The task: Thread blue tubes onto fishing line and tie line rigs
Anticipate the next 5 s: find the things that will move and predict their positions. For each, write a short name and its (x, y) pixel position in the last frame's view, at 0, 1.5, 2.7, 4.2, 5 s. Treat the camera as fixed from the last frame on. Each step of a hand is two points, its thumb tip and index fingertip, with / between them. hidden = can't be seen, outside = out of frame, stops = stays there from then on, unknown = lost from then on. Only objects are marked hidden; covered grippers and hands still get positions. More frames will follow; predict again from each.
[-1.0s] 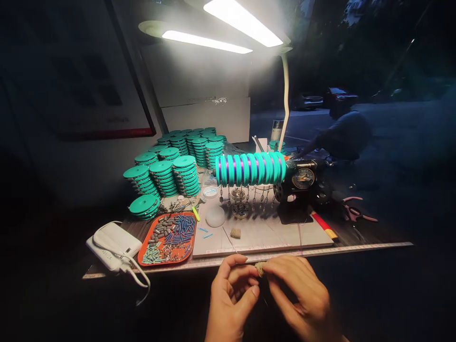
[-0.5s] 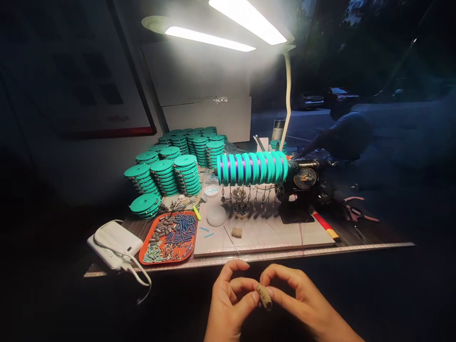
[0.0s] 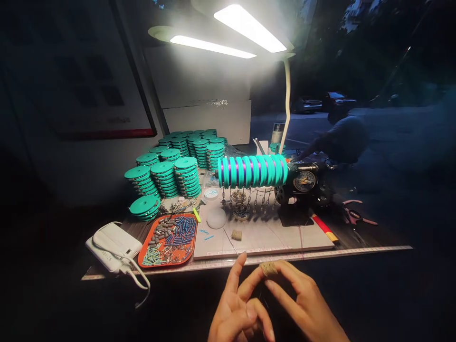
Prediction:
tan tape finger sleeve: (269, 270) (265, 311) (250, 265) (244, 260) (238, 305)
left hand: (258, 310)/(246, 255) (263, 300)/(252, 273) (261, 326)/(254, 273) (256, 318)/(236, 258) (234, 298)/(239, 271)
right hand: (268, 278)/(264, 280) (267, 298)/(268, 315) (261, 274)/(260, 292) (247, 284)/(250, 300) (243, 295)/(238, 304)

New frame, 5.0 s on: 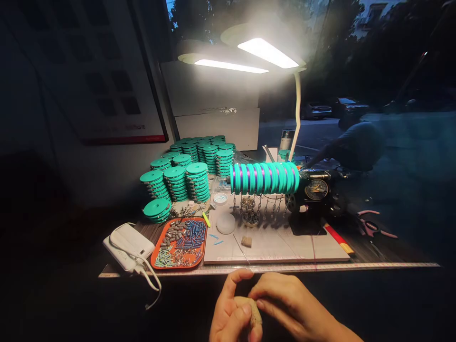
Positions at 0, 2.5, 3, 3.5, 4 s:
tan tape finger sleeve: (252, 310) hidden (279, 335) (283, 335) hidden
tan tape finger sleeve: (247, 241) (273, 292) (267, 292) (271, 292) (258, 290)
left hand: (248, 302)/(253, 275) (271, 326)/(270, 290) (264, 306)/(277, 277) (274, 316)/(282, 280) (267, 291)/(273, 299)
right hand: (257, 301)/(251, 309) (284, 308)/(283, 325) (283, 298)/(274, 297) (287, 295)/(278, 301) unknown

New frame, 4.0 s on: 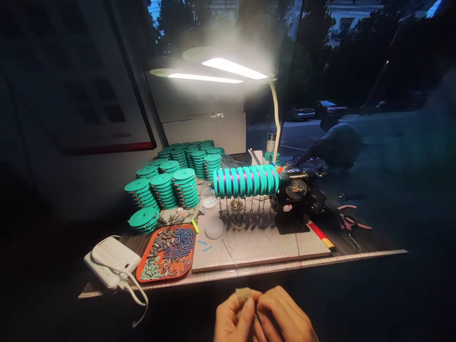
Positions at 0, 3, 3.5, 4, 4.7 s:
tan tape finger sleeve: (243, 295) hidden hidden (283, 260) (280, 250)
pink-handled scissors: (348, 226) (348, 226) (348, 226) (346, 223) (435, 296)
thin purple fishing line strands: hidden hidden hidden (305, 290) (287, 272)
left hand: (252, 295)/(259, 303) (306, 330)/(300, 320) (295, 308)/(302, 298) (299, 285)/(300, 277) (309, 286)/(297, 257)

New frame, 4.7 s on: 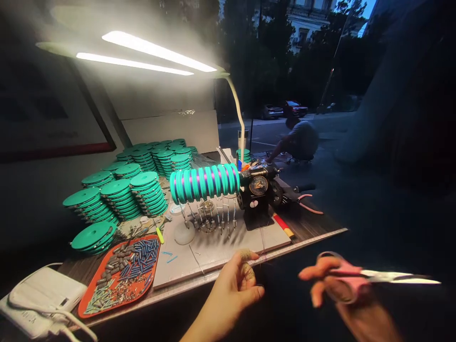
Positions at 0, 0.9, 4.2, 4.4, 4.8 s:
tan tape finger sleeve: (243, 256) (242, 264) (260, 247) (262, 245) (259, 250)
pink-handled scissors: (363, 277) (297, 273) hidden hidden (282, 273)
thin purple fishing line strands: (249, 278) (253, 279) (267, 275) (269, 272) (267, 276)
left hand: (268, 290)/(259, 259) (262, 285)/(257, 275) (266, 255)/(263, 257) (268, 251)/(266, 253) (266, 258)/(261, 263)
right hand: (325, 271)/(320, 272) (268, 267)/(274, 277) unknown

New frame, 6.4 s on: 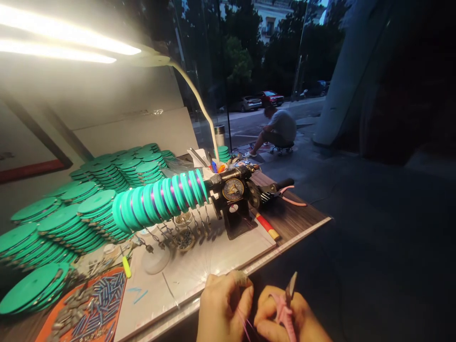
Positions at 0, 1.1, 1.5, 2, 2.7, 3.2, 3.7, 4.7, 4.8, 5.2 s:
tan tape finger sleeve: (239, 278) (254, 262) (253, 260) (248, 261) (242, 267) (235, 271) (234, 282) (242, 279) stops
pink-handled scissors: (286, 307) (294, 301) (276, 303) (276, 303) (275, 301) (287, 307) (270, 311) (285, 288) (283, 285) (282, 287)
thin purple fishing line strands: (249, 324) (261, 287) (259, 286) (256, 293) (253, 301) (237, 314) (231, 325) (252, 297) (253, 296) (256, 292)
left hand: (248, 290)/(252, 293) (253, 263)/(255, 272) (257, 262)/(254, 276) (253, 268)/(254, 270) (243, 276)/(243, 283) (248, 279)/(248, 281) (248, 291)/(248, 300) (249, 296)/(253, 295) (250, 296)/(254, 300) (256, 289)/(255, 297)
right hand: (260, 320)/(262, 333) (266, 292)/(262, 299) (266, 291)/(265, 305) (265, 290)/(266, 306) (264, 288)/(265, 300) (276, 313)/(285, 313) (270, 319)/(274, 323) (255, 298)/(257, 312) (258, 295)/(259, 309) (261, 282)/(266, 296)

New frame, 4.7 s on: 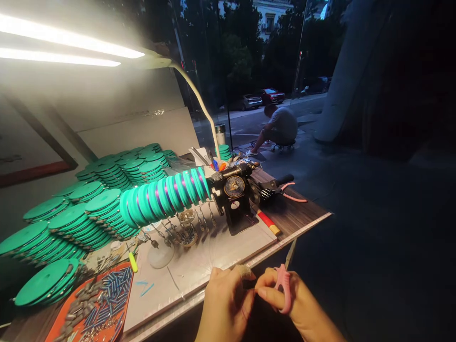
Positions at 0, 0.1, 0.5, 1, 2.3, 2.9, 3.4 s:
tan tape finger sleeve: (243, 272) (244, 272) (246, 273) (252, 256) (253, 253) (246, 260) (245, 260)
pink-handled scissors: (284, 279) (283, 277) (281, 279) (308, 295) (268, 301) stops
thin purple fishing line strands: (253, 289) (253, 288) (257, 284) (259, 281) hidden hidden hidden
left hand: (250, 287)/(254, 286) (251, 288)/(255, 291) (256, 281)/(256, 288) (250, 257)/(253, 270) (260, 263)/(255, 265) (256, 266)/(248, 278) (250, 265)/(247, 277)
right hand: (255, 289)/(258, 302) (258, 287)/(259, 300) (261, 275)/(266, 288) (278, 281)/(271, 287) (266, 284)/(255, 280) (264, 285)/(258, 287) (265, 284)/(259, 288)

